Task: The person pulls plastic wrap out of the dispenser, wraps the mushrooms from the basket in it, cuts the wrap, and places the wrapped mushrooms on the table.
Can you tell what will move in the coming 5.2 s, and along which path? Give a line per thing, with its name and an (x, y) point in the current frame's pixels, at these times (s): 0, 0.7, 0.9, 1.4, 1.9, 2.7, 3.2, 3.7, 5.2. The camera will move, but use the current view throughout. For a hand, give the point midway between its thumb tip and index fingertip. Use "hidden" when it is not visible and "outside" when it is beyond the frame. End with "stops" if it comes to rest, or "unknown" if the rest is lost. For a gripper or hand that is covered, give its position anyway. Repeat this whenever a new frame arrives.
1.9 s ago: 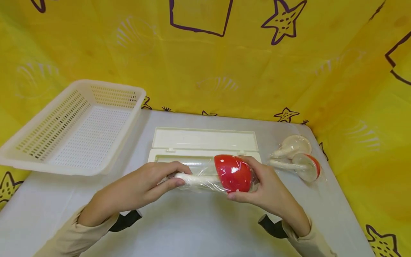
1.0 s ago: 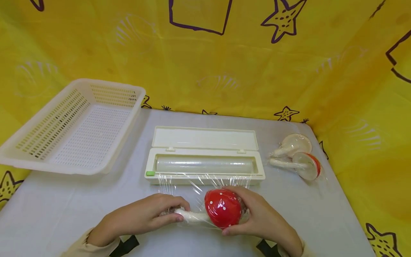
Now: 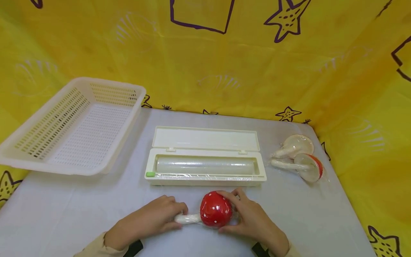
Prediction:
sheet of clear plastic wrap: (200, 201) (196, 200) (185, 202) stops
green sliding cutter: (150, 174) (150, 174) (150, 174) (150, 174) (150, 174) (150, 173) (152, 173) (153, 173) (175, 174)
left hand: (181, 226) (174, 213) (167, 200) (149, 174) (152, 169) (153, 168) stops
right hand: (215, 214) (220, 205) (222, 201) (201, 183) (167, 176) (146, 178) (149, 177) (150, 177) (173, 178)

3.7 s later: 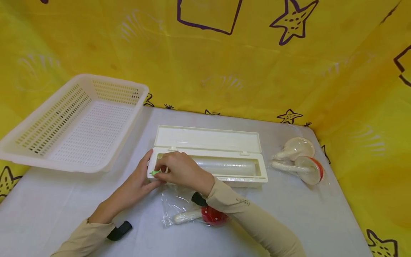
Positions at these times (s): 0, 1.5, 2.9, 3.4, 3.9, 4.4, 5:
green sliding cutter: (155, 172) (178, 174) (206, 175) (225, 175) (244, 176) (253, 176) (263, 176)
right hand: (152, 176) (175, 178) (205, 179) (225, 180) (245, 180) (255, 181) (265, 181)

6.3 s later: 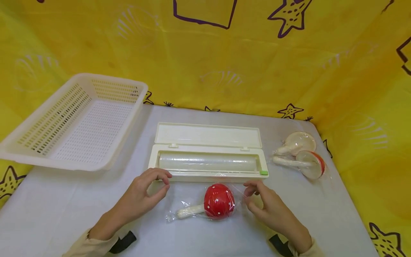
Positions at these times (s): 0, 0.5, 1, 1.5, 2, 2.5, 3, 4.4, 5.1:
sheet of clear plastic wrap: (201, 201) (201, 202) (201, 203) (201, 203) (201, 204) (202, 207) (206, 212) (208, 204) (209, 206)
left hand: (164, 190) (171, 209) (185, 218) (187, 220) (186, 215) (185, 213) (183, 214) (188, 205) (184, 205)
right hand: (243, 196) (228, 207) (226, 211) (231, 215) (223, 204) (225, 214) (227, 207) (229, 204) (231, 206)

